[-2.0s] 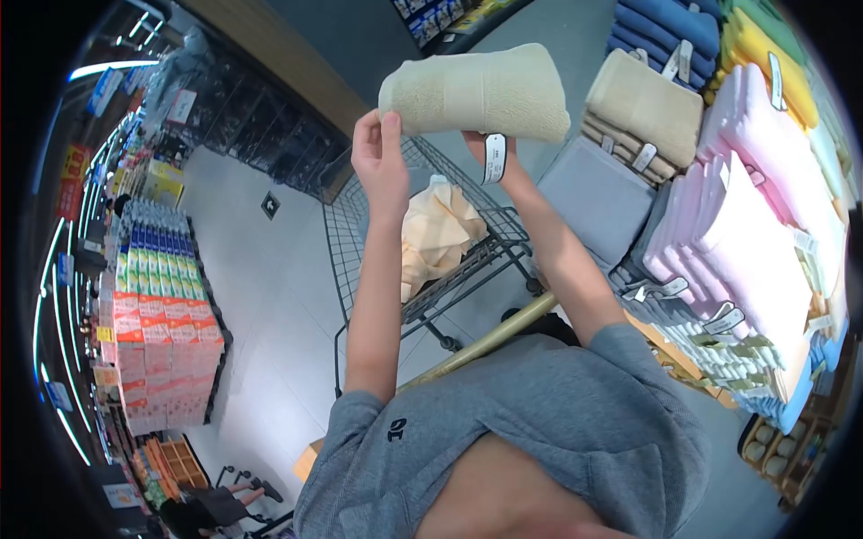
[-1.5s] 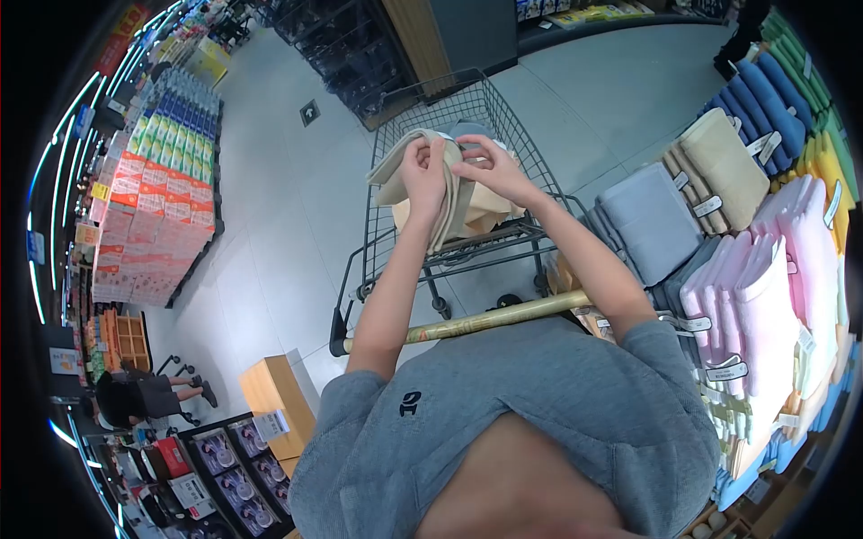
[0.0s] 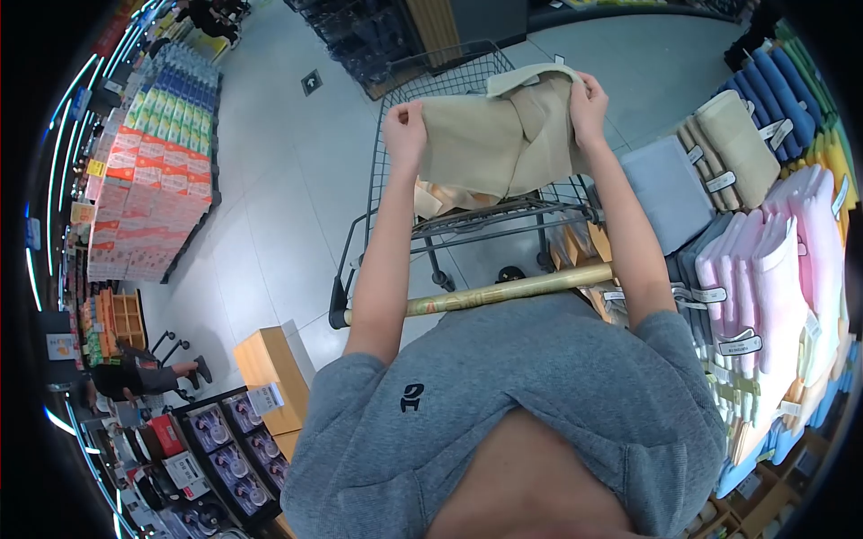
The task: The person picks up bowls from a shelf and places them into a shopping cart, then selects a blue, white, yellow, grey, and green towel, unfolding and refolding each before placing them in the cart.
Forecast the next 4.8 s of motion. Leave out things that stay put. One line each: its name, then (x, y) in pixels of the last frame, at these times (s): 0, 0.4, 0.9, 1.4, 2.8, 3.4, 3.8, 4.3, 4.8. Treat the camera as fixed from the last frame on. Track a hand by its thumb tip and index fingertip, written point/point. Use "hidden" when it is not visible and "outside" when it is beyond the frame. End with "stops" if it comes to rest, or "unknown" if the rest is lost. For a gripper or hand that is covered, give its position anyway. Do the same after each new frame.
beige towel: (496, 137) (483, 150) (532, 155) (473, 162) (457, 157) stops
wire shopping cart: (458, 189) (458, 189) (458, 189) (458, 189) (489, 172) (473, 168) (461, 153) (441, 126) (418, 99)
left hand: (416, 102)/(417, 107) (400, 96)/(407, 98) (530, 167)/(514, 138) (467, 166)/(446, 145) (553, 229)/(544, 213) (532, 193)/(522, 185) (514, 164)/(500, 163) (474, 145)/(473, 134) (420, 107)/(421, 102)
right hand: (574, 82)/(567, 74) (543, 110)/(545, 96) (518, 129)/(516, 120) (502, 164)/(497, 137) (571, 233)/(570, 207) (552, 205)/(553, 176) (534, 172)/(534, 144) (500, 144)/(498, 122) (440, 112)/(446, 92)

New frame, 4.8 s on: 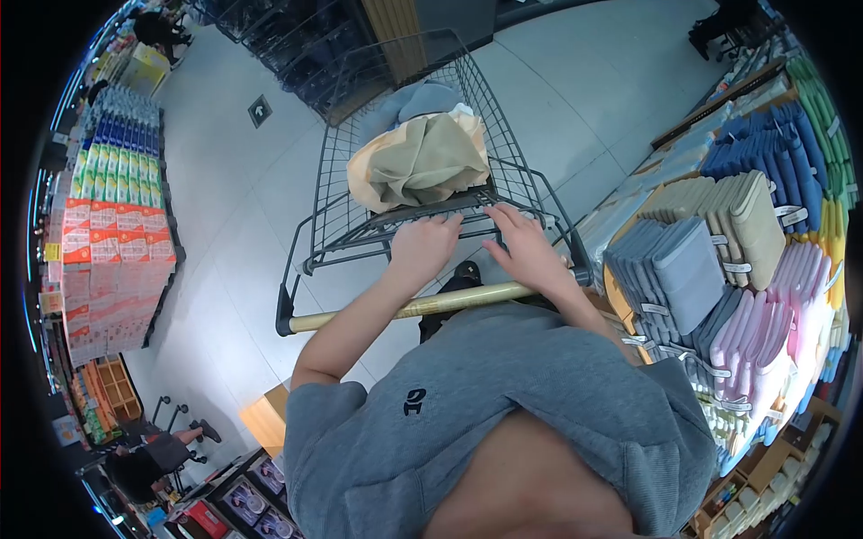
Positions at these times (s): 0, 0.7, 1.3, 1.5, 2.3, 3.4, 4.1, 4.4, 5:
wire shopping cart: (418, 168) (377, 154) (330, 151) stops
blue towel: (802, 175) (802, 175) (802, 175) (802, 175) (802, 175) (802, 175) (810, 176) (808, 170) (777, 75)
left hand: (459, 232)/(456, 220) (377, 194)/(369, 192) (315, 165)/(321, 171) (389, 143)/(396, 151) (715, 134)/(714, 140) (790, 124)/(792, 125) (794, 147)/(803, 149) (798, 143)/(802, 147) (799, 77)/(805, 80)
right hand: (489, 244)/(491, 210) (416, 261)/(417, 252) (445, 260)/(434, 260) (555, 190)/(543, 193) (787, 158)/(773, 148) outside/(723, 3) (799, 159)/(800, 166) (801, 165)/(804, 172) (788, 75)/(798, 85)

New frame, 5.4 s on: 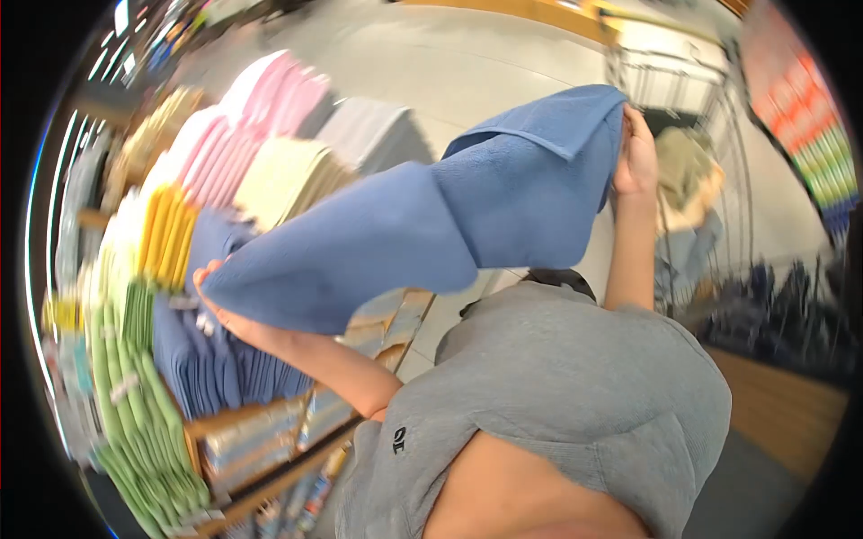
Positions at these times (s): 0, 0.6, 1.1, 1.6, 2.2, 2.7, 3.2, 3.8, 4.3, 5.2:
blue towel: (431, 222) (723, 175) (728, 222) (683, 255) stops
light green towel: (135, 307) (135, 307) (135, 307) (135, 307) (135, 307) (135, 307) (135, 307) (112, 332) (178, 336) (619, 218)
left hand: (214, 281)/(201, 272) (669, 33)/(671, 24) (732, 138)/(735, 142) (596, 223)/(594, 225) (422, 302)/(426, 295) (240, 385)/(240, 375) (125, 357)/(125, 346) (109, 376)/(108, 357) (174, 398)/(152, 400) (665, 268)/(665, 239)
right hand: (626, 104)/(608, 98) (794, 235)/(790, 219) (773, 279)/(774, 275) (669, 217)/(668, 216) (450, 253)/(447, 253) (228, 326)/(225, 329) (129, 295)/(126, 286) (104, 356)/(103, 353) (150, 394)/(138, 408) (724, 245)/(718, 223)

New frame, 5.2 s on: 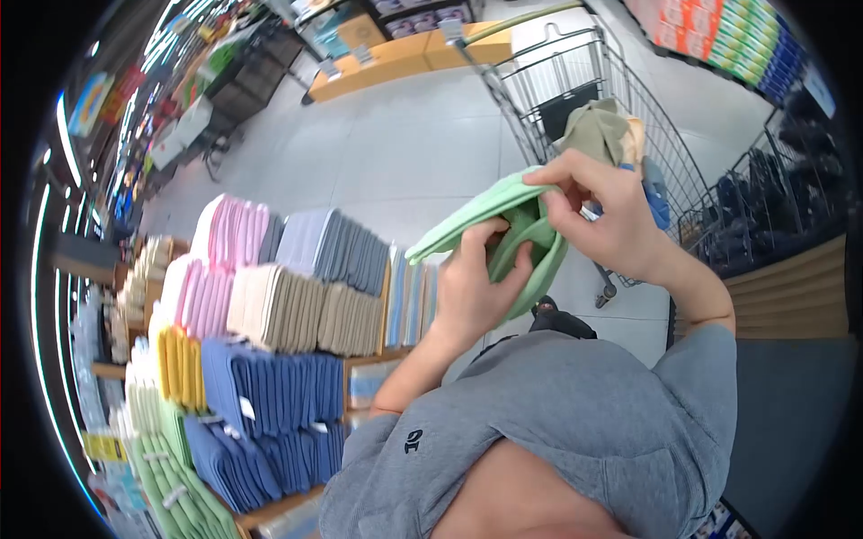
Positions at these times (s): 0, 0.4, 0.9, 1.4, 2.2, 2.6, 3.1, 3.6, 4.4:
light green towel: (506, 222) (644, 181) (644, 228) (649, 164) (651, 163) (651, 170) (641, 183) stops
left hand: (531, 245)/(508, 223) (652, 188)/(652, 174) (671, 204)/(668, 198) (663, 150)/(663, 149) (622, 41)/(640, 50) (635, 89)/(636, 90) (555, 182)/(556, 184) (441, 245)/(442, 242) (245, 446)/(244, 443)
right hand: (554, 196)/(535, 182) (676, 150)/(672, 134) (682, 207)/(687, 190) (651, 152)/(669, 153) (741, 215)/(739, 216) (712, 204)/(714, 201) (653, 259)/(644, 260) (538, 228)/(538, 233) (275, 409)/(278, 410)

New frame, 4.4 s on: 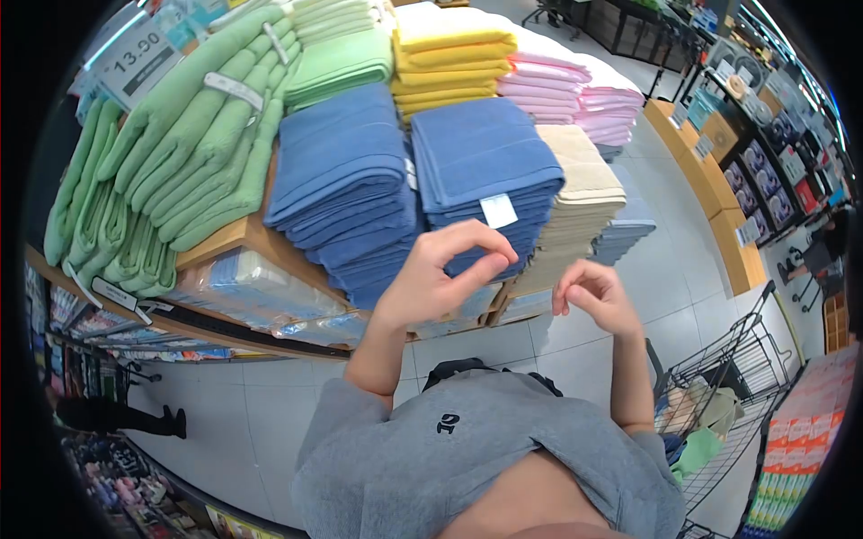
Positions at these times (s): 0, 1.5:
light green towel: (340, 59) (368, 60)
left hand: (498, 259)/(506, 257) (413, 101)/(391, 60)
right hand: (565, 290)/(561, 293) (434, 88)/(424, 41)

